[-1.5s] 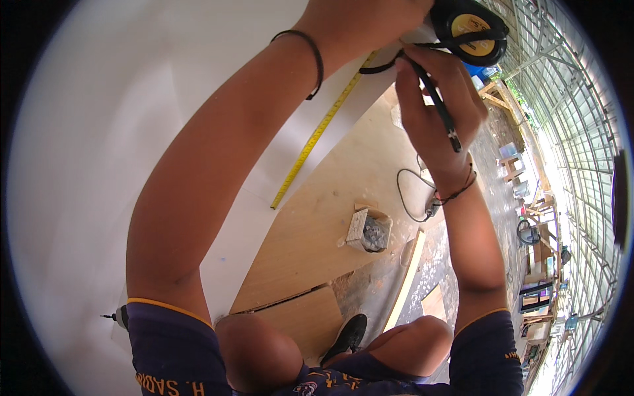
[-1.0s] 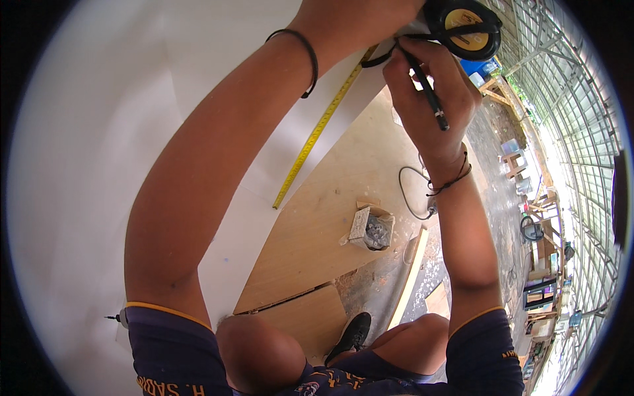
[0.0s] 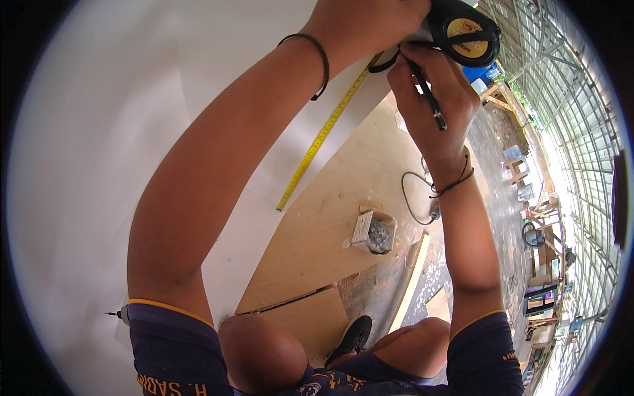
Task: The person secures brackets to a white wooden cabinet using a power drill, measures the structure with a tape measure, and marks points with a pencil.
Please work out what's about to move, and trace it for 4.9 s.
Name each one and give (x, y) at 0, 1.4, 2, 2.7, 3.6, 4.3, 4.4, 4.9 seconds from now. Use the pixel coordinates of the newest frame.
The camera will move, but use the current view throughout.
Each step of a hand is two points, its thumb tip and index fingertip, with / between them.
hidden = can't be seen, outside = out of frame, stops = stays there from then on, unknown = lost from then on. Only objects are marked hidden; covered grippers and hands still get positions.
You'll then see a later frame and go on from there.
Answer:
black tape measure with yellow tape: (466, 36) outside outside outside outside outside stops
black pencil: (425, 90) (474, 123) (394, 92) (235, 0) (240, 2) outside outside outside
right hand: (399, 66)/(407, 56) (446, 81)/(449, 73) (362, 60)/(355, 47) (230, 2)/outside (233, 2)/outside outside stops

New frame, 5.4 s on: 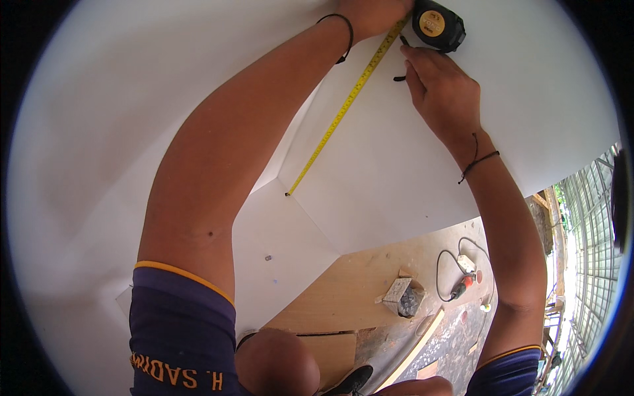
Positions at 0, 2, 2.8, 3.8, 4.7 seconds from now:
black tape measure with yellow tape: (437, 26) (470, 319) (412, 314) (388, 317) (435, 313)
black pencil: (406, 44) (496, 291) hidden hidden hidden
left hand: outside/(404, 1) (446, 296)/(458, 290) (400, 312)/(391, 310) (379, 322)/(382, 307) (349, 335)/(345, 326)
right hand: (411, 67)/(407, 53) (468, 321)/(488, 298) (418, 322)/(425, 309) (396, 325)/(401, 312) (479, 292)/(479, 285)

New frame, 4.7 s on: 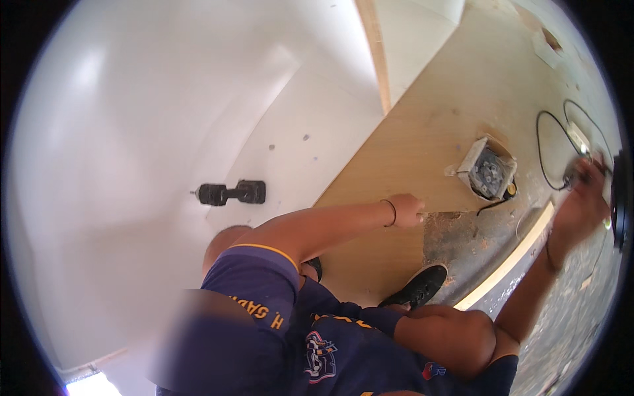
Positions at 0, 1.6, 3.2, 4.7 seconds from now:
left hand: (418, 221)/(417, 210) (389, 203)/(387, 193) (131, 332)/(140, 331) (149, 335)/(152, 340)
right hand: (578, 160)/(576, 146) (389, 110)/(374, 90) (269, 212)/(267, 212) (270, 227)/(269, 225)

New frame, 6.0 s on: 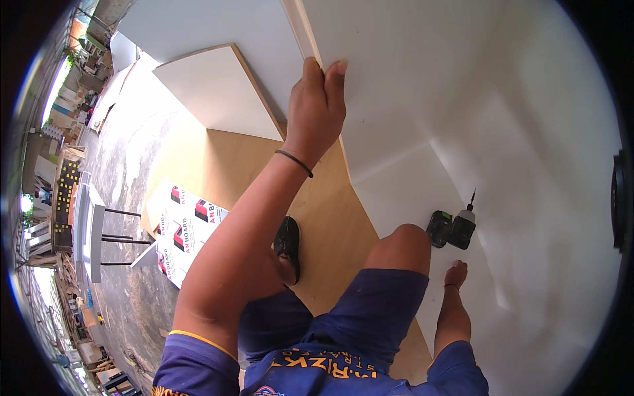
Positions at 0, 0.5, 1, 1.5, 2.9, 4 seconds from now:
small metal bracket: hidden hidden (380, 53) (375, 51) (367, 44) (361, 37)
left hand: (345, 64)/(328, 83) (350, 66)/(331, 82) (361, 66)/(344, 54) (364, 60)/(346, 48) (362, 54)/(342, 54) (356, 40)/(345, 27)
right hand: (454, 268)/(456, 262) (496, 240)/(502, 235) (390, 59)/(389, 51) (384, 57)/(389, 44) (384, 48)/(376, 39) (375, 42)/(372, 45)

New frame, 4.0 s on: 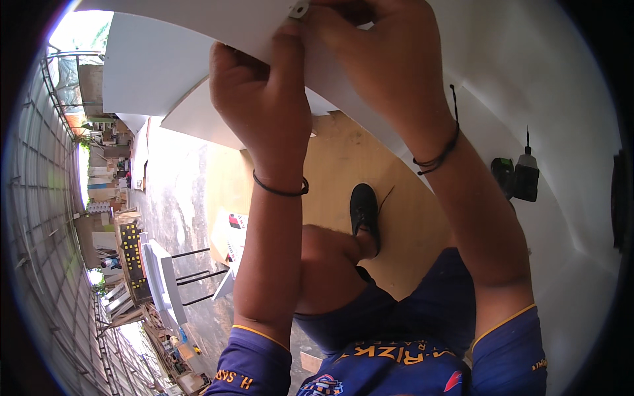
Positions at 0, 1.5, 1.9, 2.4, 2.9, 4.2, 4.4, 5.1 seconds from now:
black and green cordless drill: (519, 177) (519, 177) (519, 177) (519, 177) (519, 177) (515, 181) (517, 182) (534, 175)
small metal bracket: (298, 10) (296, 11) (294, 11) (293, 10) (290, 11) (279, 16) (284, 17) (304, 21)
left hand: (294, 17)/(276, 10) (285, 22)/(259, 15) (279, 21)/(256, 14) (281, 21)/(259, 12) (278, 20)/(259, 13) (272, 26)/(255, 18) (277, 25)/(260, 17) (293, 36)/(268, 49)
right hand: (317, 7)/(319, 11) (329, 14)/(332, 14) (316, 26)/(321, 12) (315, 25)/(321, 15) (314, 24)/(322, 16) (502, 195)/(514, 187) (506, 181)/(516, 174) (515, 178)/(532, 156)

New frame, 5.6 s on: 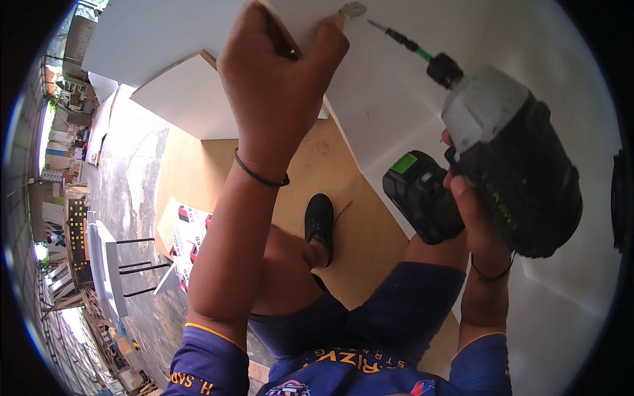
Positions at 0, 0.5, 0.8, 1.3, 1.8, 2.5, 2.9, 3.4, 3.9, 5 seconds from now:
black and green cordless drill: (495, 166) (490, 150) (488, 151) (488, 153) (488, 150) (490, 147) (492, 147) (489, 146) (488, 146) (490, 140)
left hand: (331, 17)/(309, 8) (336, 21)/(315, 1) (336, 20)/(314, 2) (334, 18)/(312, 5) (336, 21)/outside (336, 21)/outside (337, 22)/outside (336, 21)/outside (334, 23)/(321, 1) (338, 19)/(320, 4)
right hand: (434, 193)/(454, 138) (448, 163)/(468, 106) (450, 162)/(474, 103) (453, 167)/(478, 117) (452, 165)/(468, 121) (454, 164)/(471, 119) (445, 168)/(444, 133) (452, 163)/(458, 128) (452, 165)/(460, 131) (459, 157)/(470, 125)

